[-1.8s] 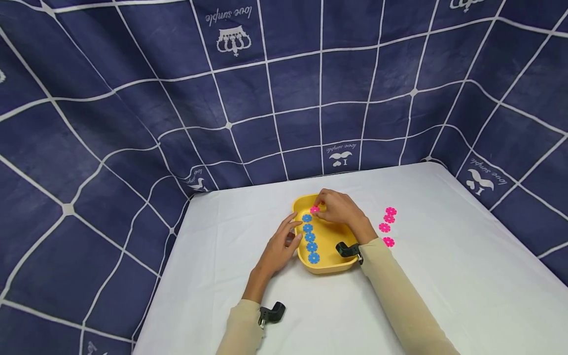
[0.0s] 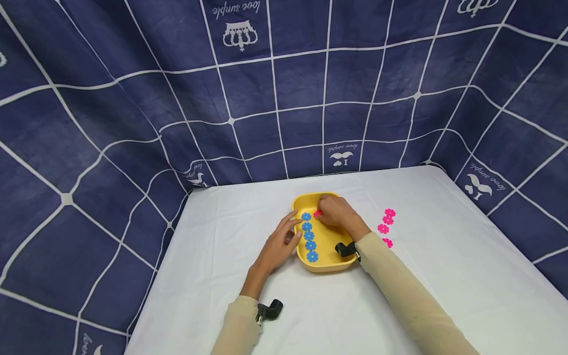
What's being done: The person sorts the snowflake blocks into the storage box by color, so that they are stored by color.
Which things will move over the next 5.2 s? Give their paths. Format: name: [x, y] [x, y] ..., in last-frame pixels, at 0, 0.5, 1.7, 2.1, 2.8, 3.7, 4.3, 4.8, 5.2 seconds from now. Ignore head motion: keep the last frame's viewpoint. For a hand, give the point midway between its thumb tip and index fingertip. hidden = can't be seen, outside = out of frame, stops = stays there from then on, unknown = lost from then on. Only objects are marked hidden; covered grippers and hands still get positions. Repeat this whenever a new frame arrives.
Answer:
right hand: [316, 217] [316, 218] [313, 211] [312, 208] [318, 205] [332, 201] [344, 198] [357, 196] [366, 195]

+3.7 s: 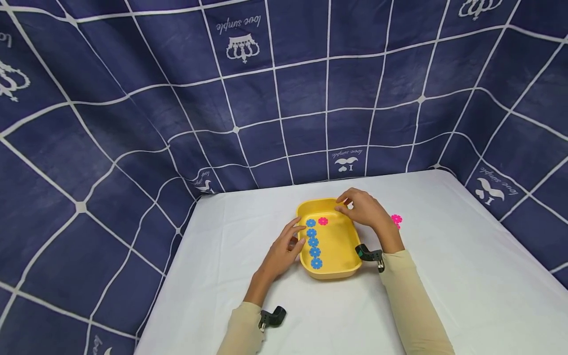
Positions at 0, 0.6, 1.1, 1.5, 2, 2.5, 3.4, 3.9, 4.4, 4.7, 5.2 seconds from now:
right hand: [335, 207] [348, 204] [361, 202] [371, 201] [386, 201] [396, 204] [400, 219] stops

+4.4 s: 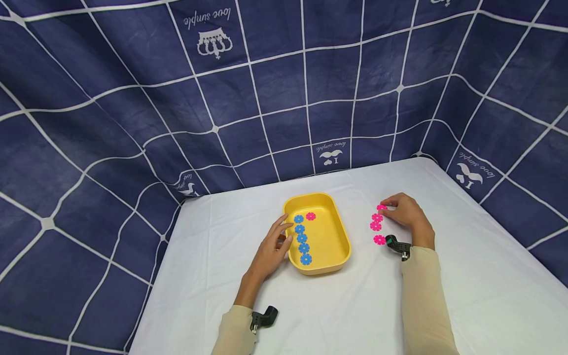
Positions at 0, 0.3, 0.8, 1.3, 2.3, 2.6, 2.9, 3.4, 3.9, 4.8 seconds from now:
pink snowflake block: [382, 207] [382, 207] [383, 206] [385, 202] [378, 187] [372, 187] [364, 187] [349, 190] [336, 193] [316, 202]
right hand: [383, 210] [382, 210] [383, 210] [385, 205] [377, 189] [372, 189] [364, 189] [347, 191] [334, 195] [313, 205]

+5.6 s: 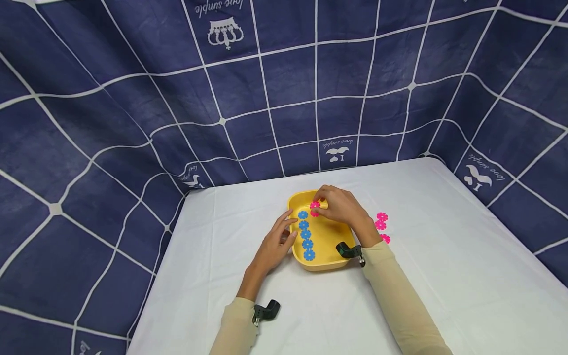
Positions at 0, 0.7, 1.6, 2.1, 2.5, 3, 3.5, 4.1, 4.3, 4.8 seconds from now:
pink snowflake block: [315, 205] [313, 212] [315, 219] stops
right hand: [312, 209] [310, 216] [312, 224] [314, 227] [313, 226] [308, 223] [307, 219] [305, 216] [305, 215] [312, 210]

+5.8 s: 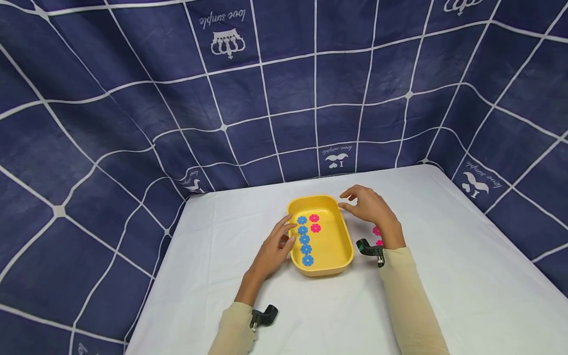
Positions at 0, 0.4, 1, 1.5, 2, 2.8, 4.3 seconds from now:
right hand: [339, 203] [346, 202] [365, 200] [377, 201] [381, 211] [382, 224] [378, 214]

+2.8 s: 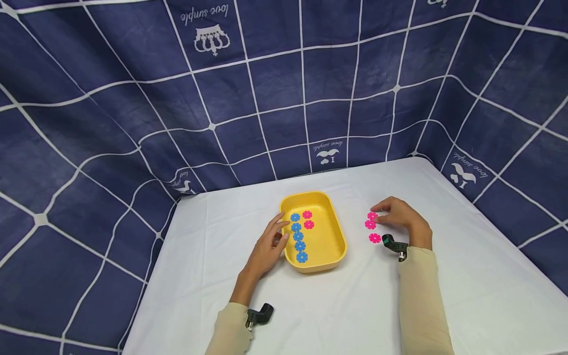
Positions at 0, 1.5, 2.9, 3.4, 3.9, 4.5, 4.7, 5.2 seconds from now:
pink snowflake block: [372, 216] [370, 206] [358, 197] [348, 198] [339, 198] [324, 201] [321, 202] [314, 204]
right hand: [374, 218] [370, 208] [357, 200] [347, 201] [338, 201] [322, 203] [319, 204] [313, 207]

